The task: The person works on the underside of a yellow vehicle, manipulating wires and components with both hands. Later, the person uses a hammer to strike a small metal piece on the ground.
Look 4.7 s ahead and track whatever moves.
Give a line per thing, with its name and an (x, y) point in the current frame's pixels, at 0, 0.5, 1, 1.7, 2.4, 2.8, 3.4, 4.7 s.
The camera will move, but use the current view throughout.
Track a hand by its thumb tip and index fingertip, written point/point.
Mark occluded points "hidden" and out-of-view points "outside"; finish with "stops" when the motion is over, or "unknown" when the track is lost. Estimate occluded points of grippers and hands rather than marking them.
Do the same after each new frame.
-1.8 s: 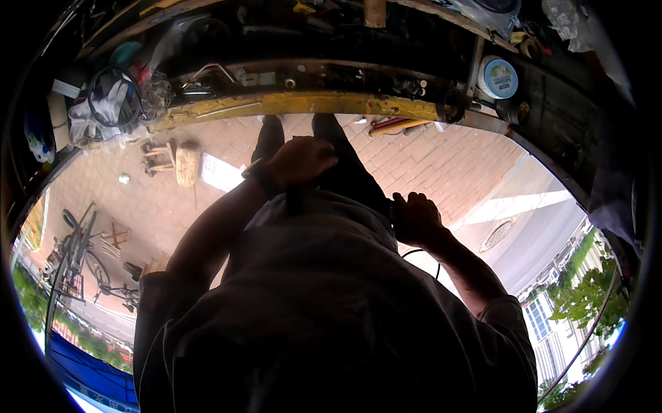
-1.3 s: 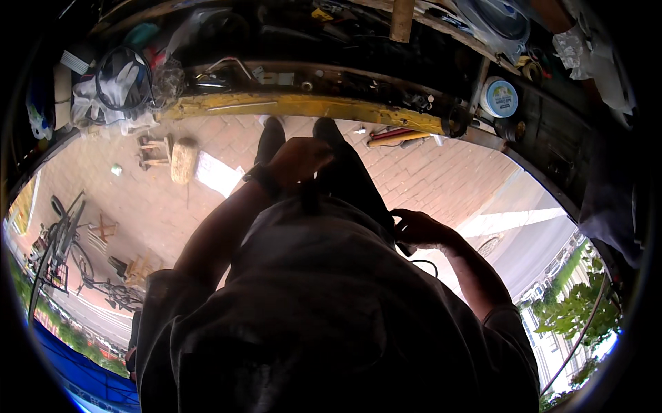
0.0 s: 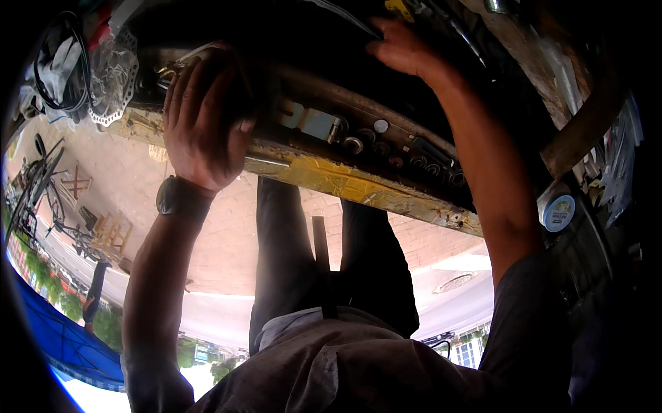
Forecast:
small yellow box: (398, 9) (398, 9) (398, 9) (398, 9) (388, 20) (380, 33) (375, 25) (378, 58)
left hand: (244, 116)/(228, 62) (239, 118)/(225, 68) (242, 123)/(228, 72) (239, 125)/(222, 71) stops
right hand: (371, 46)/(364, 23) (362, 55)/(363, 25) (422, 51)/(424, 24) (439, 58)/(437, 34) (401, 34)/(396, 13) (396, 45)/(388, 25) (367, 35)/(377, 32) (380, 85)/(389, 51)

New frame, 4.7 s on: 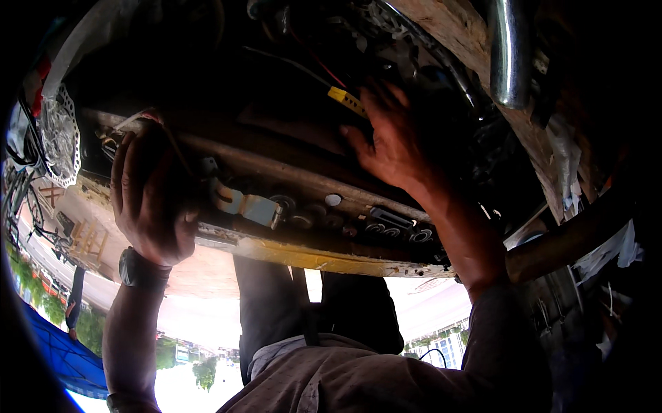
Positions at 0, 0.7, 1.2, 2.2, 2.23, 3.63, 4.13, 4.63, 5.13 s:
small yellow box: (348, 101) (356, 89) (355, 66) (343, 27) (343, 26) hidden hidden hidden hidden
right hand: (349, 129)/(364, 87) (351, 120)/(367, 88) (354, 76)/(360, 73) (353, 37)/(348, 22) (353, 34)/(346, 18) (361, 45)/(357, 33) (351, 44)/(348, 30) (345, 40)/(349, 29) (369, 56)/(359, 46)

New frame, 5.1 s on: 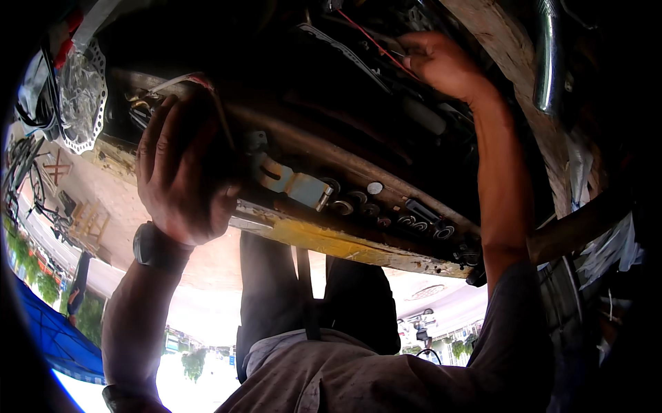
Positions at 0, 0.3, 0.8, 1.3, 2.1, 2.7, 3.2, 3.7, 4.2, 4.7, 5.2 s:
long rusty metal tongs: (393, 44) (399, 40) (415, 47) (405, 48) (417, 75) (449, 134) (355, 108) (348, 100) hidden hidden hidden
left hand: (229, 182)/(207, 110) (229, 182)/(210, 112) (228, 180)/(211, 113) (227, 179)/(205, 110) (230, 176)/(208, 107) (231, 174)/(207, 107) (236, 166)/(213, 110) (238, 170)/(216, 108) (252, 170)/(227, 106) (241, 172)/(214, 110) (235, 164)/(219, 110)
right hand: (405, 57)/(395, 47) (411, 49)/(400, 33) (427, 62)/(415, 31) (420, 58)/(407, 42) (442, 125)/(436, 96) (466, 197)/(466, 176) (403, 205)/(408, 182) (389, 250)/(398, 217) unknown

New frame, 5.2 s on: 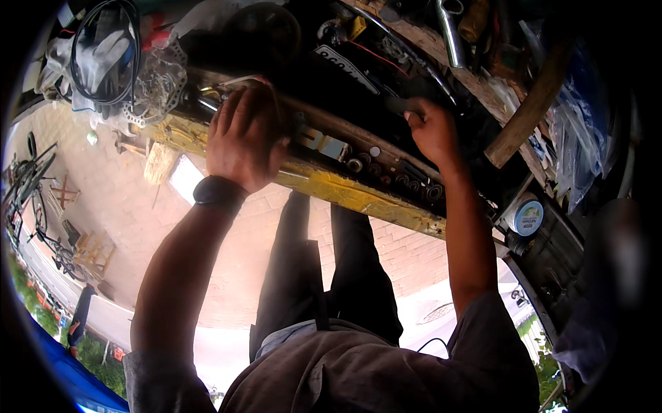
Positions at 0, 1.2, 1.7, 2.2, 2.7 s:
long rusty metal bar: hidden (337, 96) (333, 78) (318, 66) (342, 100)
right hand: (404, 113)/(406, 103) (346, 107)/(327, 91) (334, 70)/(328, 83) (324, 75)/(333, 88) (419, 154)/(412, 134)

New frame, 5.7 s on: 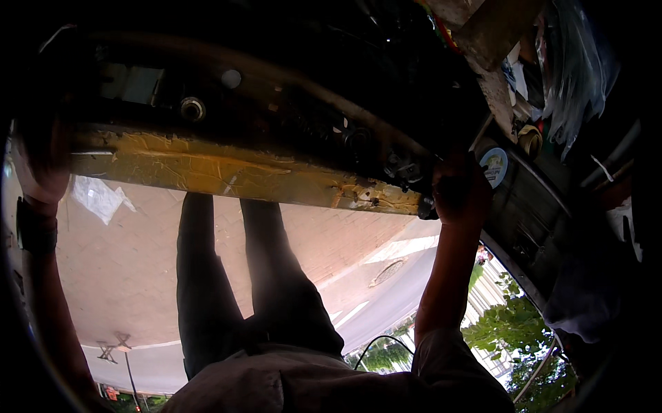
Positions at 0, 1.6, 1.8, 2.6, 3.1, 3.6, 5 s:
left hand: (76, 106)/(74, 74) (67, 117)/(60, 69) (65, 114)/(59, 66) (69, 100)/(65, 59) (67, 107)/(65, 67) (55, 120)/(58, 85) (61, 82)/(72, 36)
right hand: (471, 153)/(468, 148) (442, 53)/(413, 49) (444, 69)/(414, 63) (429, 24)/(401, 11) (409, 2)/outside outside (434, 182)/(446, 159)

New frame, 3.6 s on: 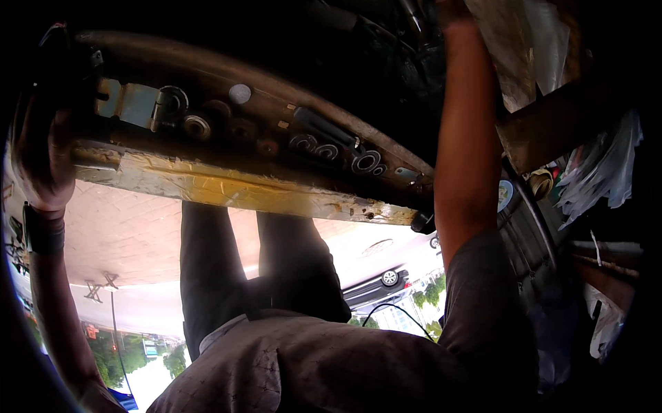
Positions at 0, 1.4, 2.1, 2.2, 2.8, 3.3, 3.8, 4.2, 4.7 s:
left hand: (56, 118)/(57, 77) (56, 92)/(61, 42) (82, 98)/(68, 54) (90, 95)/(73, 49) (94, 95)/(81, 47) (67, 112)/(63, 50) (69, 114)/(63, 53) stops
right hand: outside (434, 203)/(451, 185) (428, 181)/(428, 157) (430, 169)/(430, 146) (322, 33)/outside outside (224, 1)/outside (241, 10)/(220, 3) (255, 27)/(221, 10)

